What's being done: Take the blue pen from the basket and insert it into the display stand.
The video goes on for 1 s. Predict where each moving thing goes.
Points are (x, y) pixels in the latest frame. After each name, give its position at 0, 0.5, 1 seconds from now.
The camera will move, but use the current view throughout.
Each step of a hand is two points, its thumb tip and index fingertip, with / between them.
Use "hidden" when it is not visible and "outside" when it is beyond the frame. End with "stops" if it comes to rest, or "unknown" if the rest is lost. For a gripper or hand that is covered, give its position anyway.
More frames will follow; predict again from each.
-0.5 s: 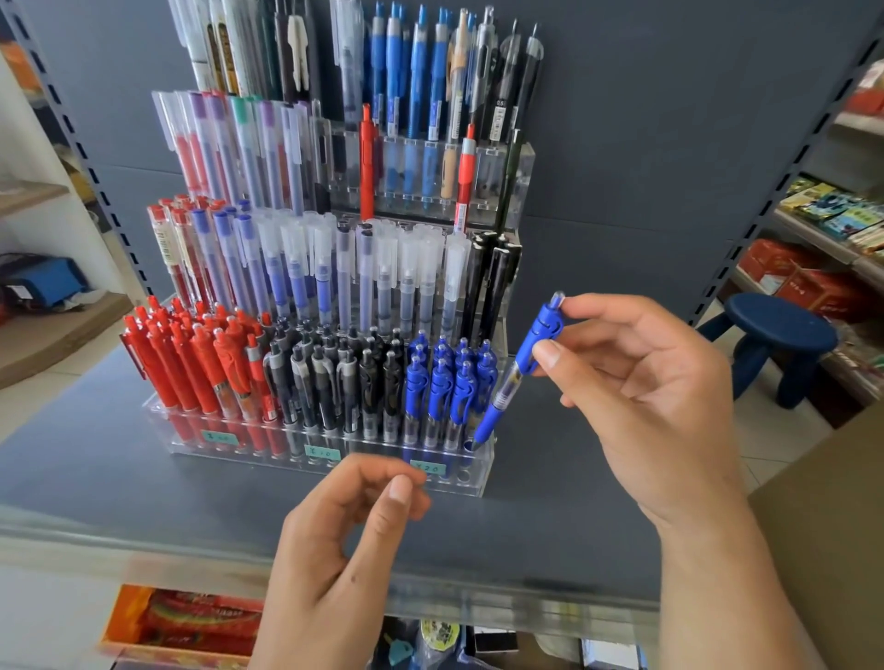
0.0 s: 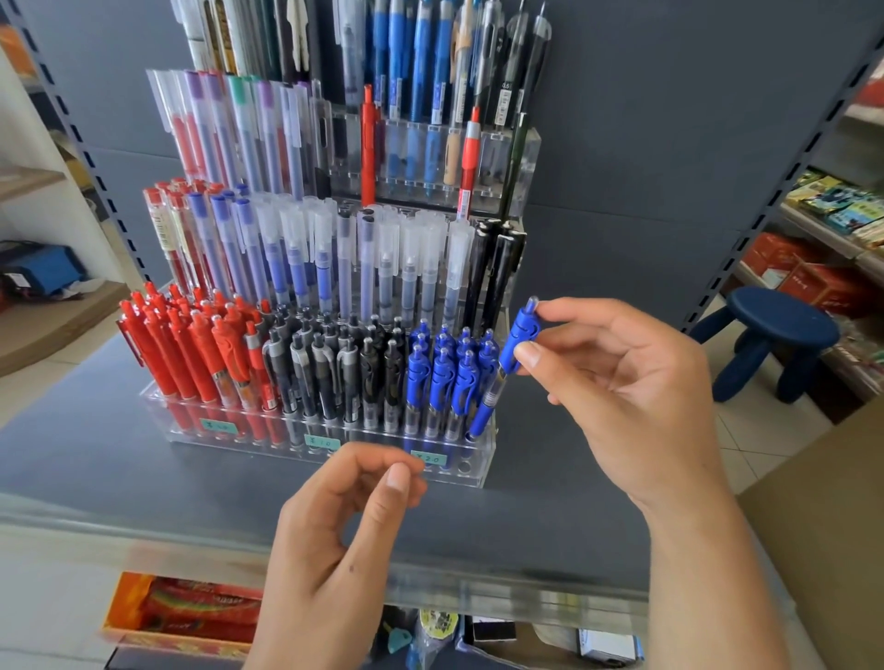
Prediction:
blue retractable pen: (501, 373) (480, 404) (479, 409)
right hand: (522, 348)/(537, 313) (492, 394)/(491, 365) (491, 419)/(498, 398)

